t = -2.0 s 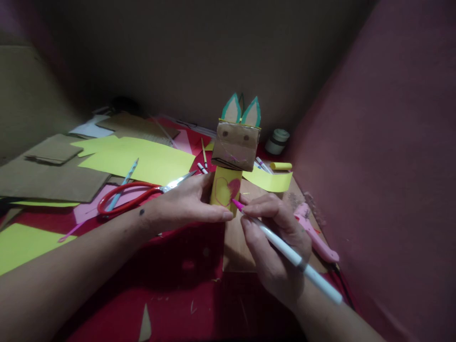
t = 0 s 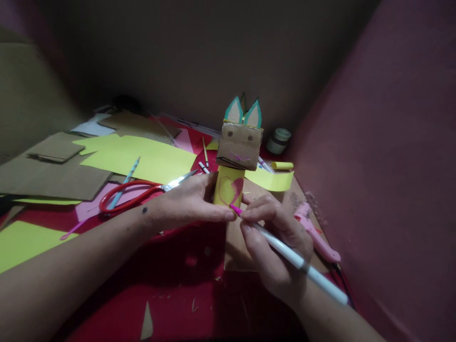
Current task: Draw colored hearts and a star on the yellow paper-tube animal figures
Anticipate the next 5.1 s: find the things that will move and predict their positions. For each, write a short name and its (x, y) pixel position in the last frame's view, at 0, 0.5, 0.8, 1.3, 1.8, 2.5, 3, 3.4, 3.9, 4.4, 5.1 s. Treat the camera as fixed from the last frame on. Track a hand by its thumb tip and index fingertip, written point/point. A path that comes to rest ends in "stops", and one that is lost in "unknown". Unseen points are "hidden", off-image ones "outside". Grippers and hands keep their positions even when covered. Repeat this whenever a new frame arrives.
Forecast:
white marker with pink tip: (289, 254) (291, 248) (292, 247) (291, 241) (292, 243) (288, 241) (288, 239) (288, 248) (288, 247) (290, 248) (288, 235)
left hand: (235, 223)/(248, 194) (235, 222)/(247, 192) (235, 222)/(248, 190) (240, 218)/(248, 193) (241, 219)/(248, 192) (237, 221)/(250, 192) (237, 222)/(249, 194) (232, 222)/(246, 194) (234, 222)/(246, 192) (237, 219)/(246, 194) (237, 216)/(239, 196)
right hand: (248, 223)/(243, 227) (253, 217)/(252, 217) (254, 215)/(251, 215) (254, 208)/(254, 207) (255, 212)/(254, 210) (253, 211)/(252, 206) (253, 207)/(253, 204) (250, 217)/(247, 216) (250, 216)/(247, 215) (251, 217)/(247, 219) (256, 214)/(245, 212)

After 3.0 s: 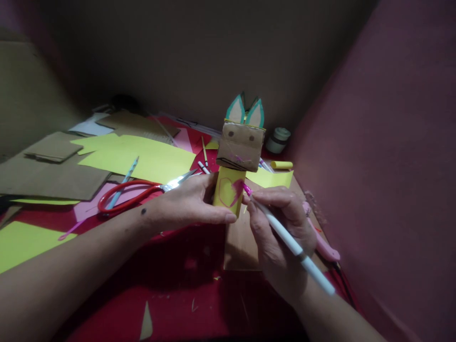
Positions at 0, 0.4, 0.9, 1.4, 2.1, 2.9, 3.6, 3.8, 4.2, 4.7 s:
white marker with pink tip: (289, 238) (288, 248) (289, 247) (291, 247) (289, 235) (284, 236) (286, 236) (289, 240) stops
left hand: (237, 222)/(249, 194) (232, 222)/(246, 193) (234, 221)/(246, 192) (237, 219)/(246, 193) (237, 215)/(239, 195) (240, 217)/(247, 194) (241, 215)/(249, 191) (239, 217)/(247, 193) stops
right hand: (253, 206)/(254, 204) (250, 217)/(248, 216) (250, 216)/(247, 215) (251, 217)/(248, 219) (256, 214)/(245, 211) (252, 216)/(248, 208) (254, 214)/(248, 208) (251, 218)/(246, 214) (251, 216)/(247, 214) (249, 214)/(245, 215)

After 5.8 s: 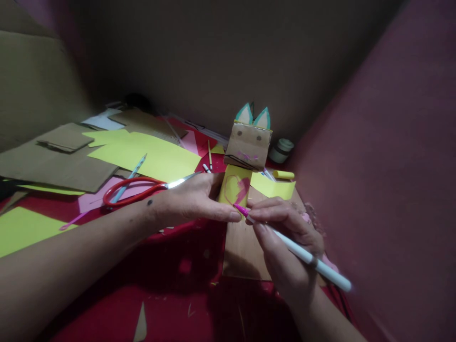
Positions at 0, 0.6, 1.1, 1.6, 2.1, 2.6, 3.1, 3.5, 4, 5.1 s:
white marker with pink tip: (292, 246) (292, 244) (291, 245) (291, 241) (292, 238) (290, 240) (290, 244) (289, 238) (289, 237) (293, 236)
right hand: (255, 221)/(252, 219) (257, 219)/(253, 216) (254, 220)/(251, 218) (258, 217)/(255, 211) (261, 213)/(258, 207) (257, 214)/(254, 208) (257, 218)/(251, 215) (259, 212)/(255, 205) (259, 212)/(255, 204) (262, 211)/(262, 200)

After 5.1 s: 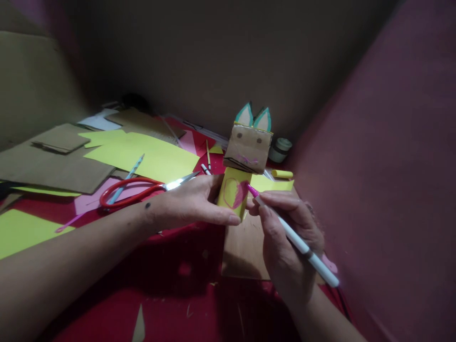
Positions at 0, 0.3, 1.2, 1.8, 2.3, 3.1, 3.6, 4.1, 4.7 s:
white marker with pink tip: (292, 235) (295, 237) (299, 242) (299, 243) (297, 237) (293, 235) (292, 237) (298, 240) (297, 240)
left hand: (246, 223)/(258, 202) (243, 221)/(256, 201) (241, 223)/(256, 197) (244, 221)/(250, 200) (244, 222)/(259, 201) (245, 225)/(254, 198) (244, 223)/(247, 202) (245, 225)/(255, 200) (245, 224)/(253, 202)
right hand: (260, 210)/(261, 199) (262, 207)/(262, 202) (264, 211)/(262, 209) (262, 213)/(260, 212) (262, 209)/(263, 201) (262, 209)/(263, 200) (260, 210)/(258, 205) (264, 209)/(264, 201) (263, 208)/(262, 204)

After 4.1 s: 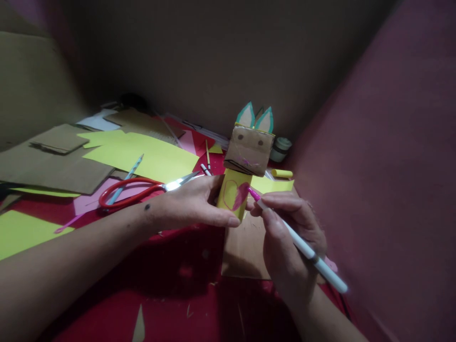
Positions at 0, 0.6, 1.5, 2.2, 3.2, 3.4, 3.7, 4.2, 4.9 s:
white marker with pink tip: (297, 239) (297, 240) (288, 244) (288, 239) (284, 241) (286, 239) (282, 239) (286, 243) (287, 244)
left hand: (245, 225)/(255, 200) (245, 223)/(253, 202) (238, 225)/(248, 197) (242, 223)/(247, 199) (241, 222)/(242, 202) (243, 223)/(249, 199) (241, 222)/(241, 203) (236, 224)/(243, 200) (239, 223)/(247, 199)
right hand: (264, 209)/(263, 201) (262, 208)/(261, 204) (253, 219)/(247, 217) (256, 213)/(254, 208) (251, 215)/(245, 210) (256, 212)/(253, 206) (251, 214)/(247, 206) (252, 217)/(245, 216) (255, 220)/(248, 217)

